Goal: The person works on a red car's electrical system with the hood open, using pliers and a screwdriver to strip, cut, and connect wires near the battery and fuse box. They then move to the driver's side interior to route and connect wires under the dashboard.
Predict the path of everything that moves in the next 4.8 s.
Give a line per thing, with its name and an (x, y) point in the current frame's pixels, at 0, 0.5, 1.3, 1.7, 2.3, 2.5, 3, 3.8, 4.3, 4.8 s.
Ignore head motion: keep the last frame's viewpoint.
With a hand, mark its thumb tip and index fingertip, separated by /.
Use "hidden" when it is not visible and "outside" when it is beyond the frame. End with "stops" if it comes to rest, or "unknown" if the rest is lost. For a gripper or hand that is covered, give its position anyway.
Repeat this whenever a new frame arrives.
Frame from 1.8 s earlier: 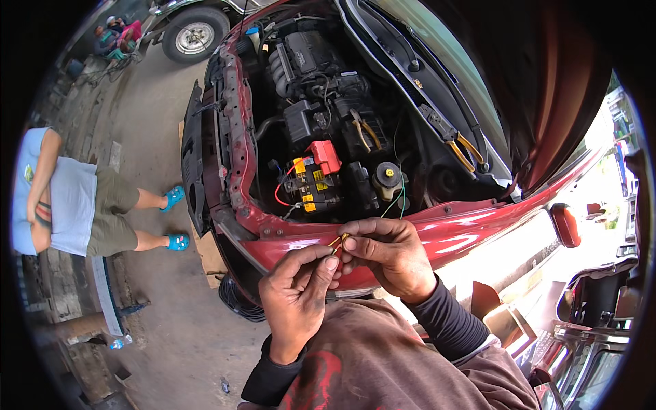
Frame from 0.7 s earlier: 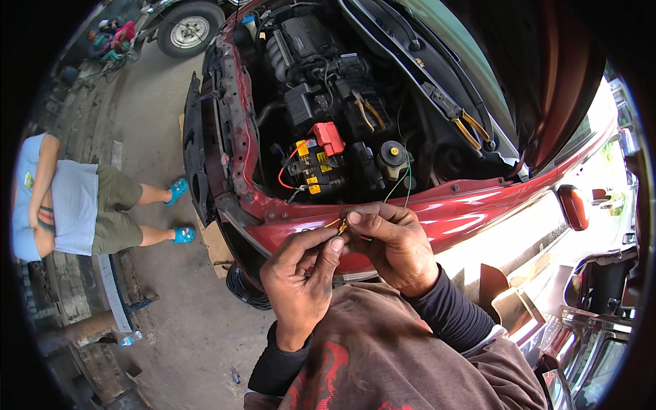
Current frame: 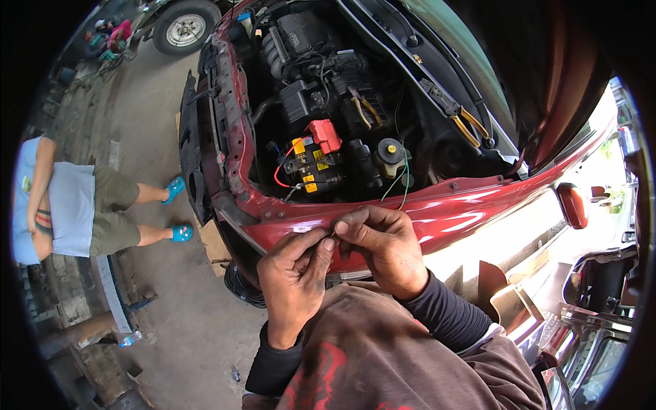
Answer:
wire stripper/crimper with yellow handles: (451, 109) (449, 108) (398, 236) (401, 240) (398, 243) (389, 250) (393, 234) (376, 240) (383, 226) (386, 239)
long yellow wire with brass terminal: (334, 234) (369, 236) (401, 208) (401, 214) (396, 217) (378, 207) (389, 231) (401, 214) (387, 230) (405, 210)
left hand: (328, 241)/(325, 233) (285, 264)/(284, 261) (311, 237)/(320, 232) (316, 247)/(328, 243) (324, 240)/(324, 227) (319, 228)/(315, 215) (328, 238)/(326, 223) (324, 231)/(321, 233) (322, 229)/(315, 220) (321, 227)/(319, 220)
right hand: (341, 227)/(336, 229) (452, 131)/(459, 117) (420, 256)/(420, 232) (431, 250)/(432, 230) (427, 259)/(429, 243) (411, 279)/(419, 256) (416, 252)/(407, 221) (391, 260)/(398, 243) (402, 252)/(395, 215) (405, 259)/(403, 235)

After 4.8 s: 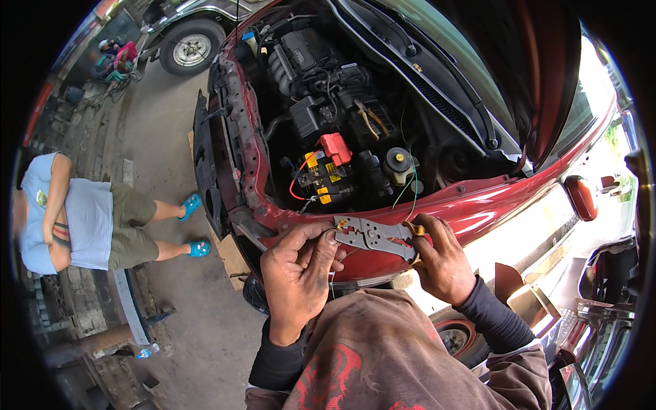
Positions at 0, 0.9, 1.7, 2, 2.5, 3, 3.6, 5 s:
wire stripper/crimper with yellow handles: (395, 241) (393, 250) (389, 237) (388, 238) (388, 232) (441, 113) (442, 114) (424, 106)
long yellow wire with brass terminal: (411, 213) (406, 220) (399, 236) (417, 205) (417, 205) (393, 241) (390, 241) (385, 216)
black relay with short wires: (305, 178) (305, 178) (305, 178) (305, 178) (305, 178) hidden hidden (292, 176)
left hand: (335, 233)/(333, 227) (335, 236)/(333, 226) (351, 240)/(347, 229) (348, 236)/(344, 228) (347, 231)/(344, 225) (297, 247)/(303, 250) (297, 266)/(298, 259) (297, 176)/(283, 165)
right hand: (416, 261)/(413, 238) (413, 274)/(414, 251) (411, 258)/(408, 226) (409, 264)/(408, 231) (409, 254)/(408, 229) (442, 127)/(452, 118) (442, 124)/(453, 114) (307, 166)/(307, 166)

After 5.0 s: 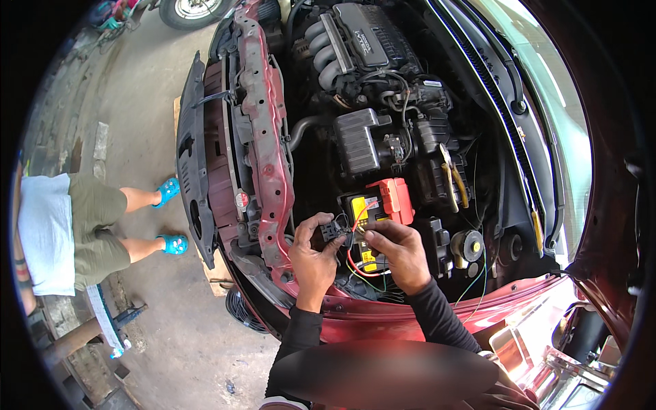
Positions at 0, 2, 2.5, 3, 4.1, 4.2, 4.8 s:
black relay with short wires: (334, 232) (334, 253) (333, 253) (353, 239) (348, 240) (347, 239) (340, 233)
red wire with black fuse holder: (352, 238) (361, 223) (360, 224) (354, 237) (352, 237) (351, 237) (340, 247)
left hand: (343, 236)/(327, 218) (313, 240)/(322, 244) (315, 242)/(321, 245) (315, 263)/(316, 261) (314, 254)/(313, 248) (310, 249)/(309, 238) (307, 237)/(308, 223)
right hand: (369, 235)/(364, 230) (341, 259)/(342, 250) (342, 259)/(342, 249) (364, 253)/(366, 246) (355, 257)/(356, 244) (358, 263)/(355, 249) (354, 227)/(343, 219)

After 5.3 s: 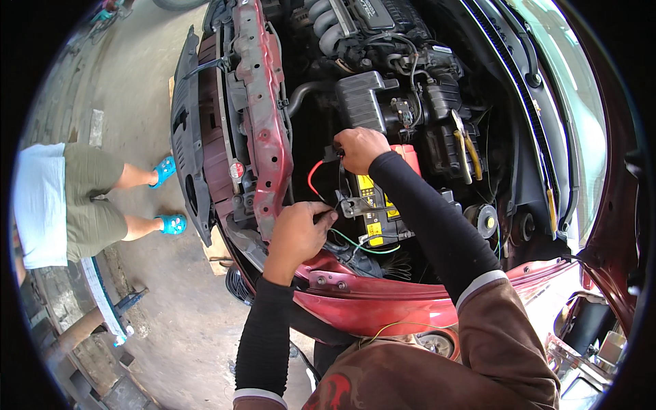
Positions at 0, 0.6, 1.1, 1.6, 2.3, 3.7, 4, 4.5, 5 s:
black relay with short wires: (330, 212) hidden hidden (316, 200) (320, 214) (326, 196) (321, 205) (320, 201) (328, 193)
red wire with black fuse holder: (328, 157) (332, 158) (337, 166) stops
left hand: (333, 218)/(326, 208) (327, 181)/(319, 194) (324, 188)/(315, 191) (318, 179)/(326, 184) (315, 193)/(319, 182) (323, 201)/(321, 180) (319, 201)/(319, 181) (331, 202)/(324, 181) (329, 191)/(321, 177)
right hand: (347, 156)/(344, 144) (348, 155)/(343, 146) (352, 241)/(351, 237) (340, 216)/(341, 208) (341, 214)/(330, 207) (340, 195)/(332, 188) (355, 215)/(358, 203) (344, 195)/(337, 189) (351, 199)/(337, 200)

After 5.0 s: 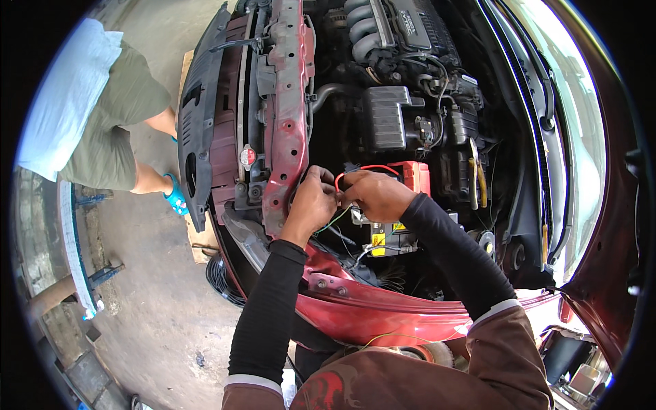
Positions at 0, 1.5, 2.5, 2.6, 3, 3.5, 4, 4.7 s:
pliers with yellow handles: (477, 171) (477, 171) (414, 221) (391, 226) (382, 224) (381, 227) (373, 195) (406, 219)
black relay with short wires: (337, 197) (329, 205) (338, 209) (342, 208) (343, 211) (345, 214) (347, 213) (341, 211)
left hand: (338, 195)/(331, 179) (336, 206)/(327, 186) (346, 201)/(339, 188) (347, 202)/(340, 189) (348, 205)/(340, 191) (356, 199)/(357, 203) (360, 204)/(359, 208) (346, 212)/(350, 202)
right hand: (361, 206)/(347, 205) (395, 191)/(394, 178) (405, 233)/(415, 226) (384, 239)/(396, 234) (376, 236)/(388, 235) (379, 240)/(389, 220) (381, 206)/(376, 180) (402, 229)/(415, 208)

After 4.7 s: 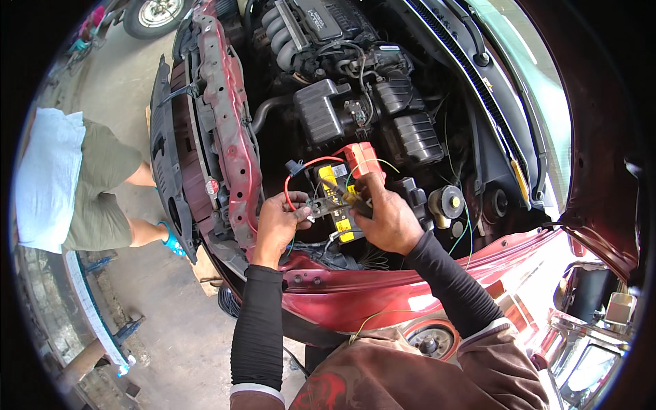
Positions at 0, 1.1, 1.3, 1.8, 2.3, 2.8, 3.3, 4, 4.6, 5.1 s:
pliers with yellow handles: (351, 199) (347, 159) (454, 168) (463, 333) (408, 292) (330, 213) (327, 212) (331, 205) (322, 186) (458, 130)
black relay with short wires: (302, 210) (298, 213) (300, 213) (297, 211) (293, 212) (298, 216) (294, 217) (295, 212) (293, 208) (281, 211)
red wire with black fuse holder: (295, 168) (296, 173) (297, 174) (297, 176) (296, 176) (296, 179) (297, 180) (302, 189) (299, 190) (298, 178)
left hand: (306, 210)/(308, 200) (302, 212)/(300, 201) (302, 211)/(301, 207) (300, 206)/(301, 203) (299, 204)/(299, 202) (301, 207)/(302, 205) (298, 209)/(300, 205) (304, 200)/(296, 211) (309, 196)/(290, 213) (291, 200)/(286, 210)
right hand: (356, 210)/(362, 186) (361, 167)/(357, 158) (449, 193)/(458, 186) (463, 351)/(465, 337) (406, 311)/(418, 300) (350, 232)/(351, 221) (336, 225)/(343, 212) (329, 220)/(349, 215) (326, 204)/(339, 200) (450, 144)/(464, 146)

